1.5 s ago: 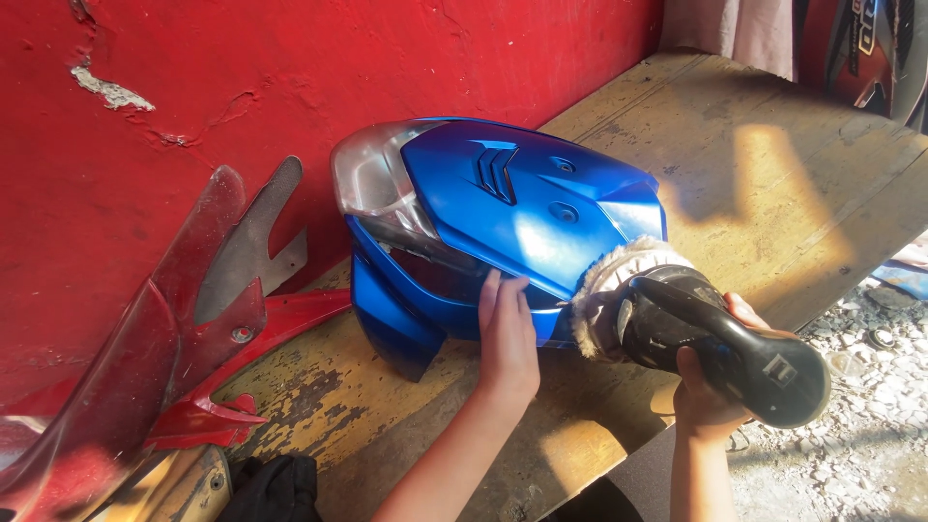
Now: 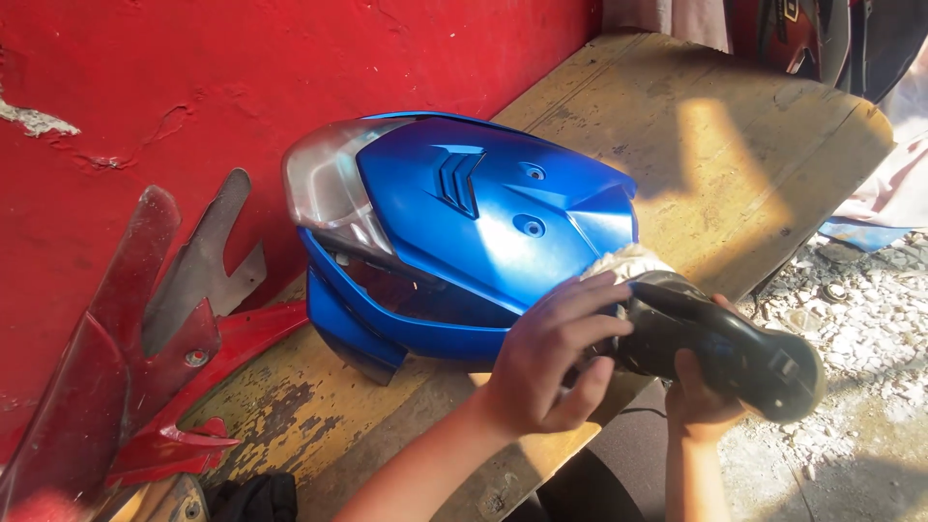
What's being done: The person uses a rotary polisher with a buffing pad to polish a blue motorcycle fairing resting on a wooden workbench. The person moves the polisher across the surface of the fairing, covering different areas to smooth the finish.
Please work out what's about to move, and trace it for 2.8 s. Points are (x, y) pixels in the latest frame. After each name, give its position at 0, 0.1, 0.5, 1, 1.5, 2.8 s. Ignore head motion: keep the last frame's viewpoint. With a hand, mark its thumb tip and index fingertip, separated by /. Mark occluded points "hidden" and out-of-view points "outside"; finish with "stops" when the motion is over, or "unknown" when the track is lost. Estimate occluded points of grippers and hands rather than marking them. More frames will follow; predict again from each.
black rotary polisher with wool buffing pad: (696, 336) (685, 331) (688, 350) (695, 352) (697, 350) (687, 363)
left hand: (606, 359)/(611, 311) (650, 347)/(652, 291) (703, 347)/(674, 346) (701, 342)/(692, 347) (708, 339)/(697, 343) (670, 364)/(667, 366)
right hand: (673, 355)/(745, 318) (658, 347)/(726, 313) (653, 369)/(713, 326) (664, 389)/(736, 345) (668, 373)/(745, 340) (651, 382)/(737, 357)

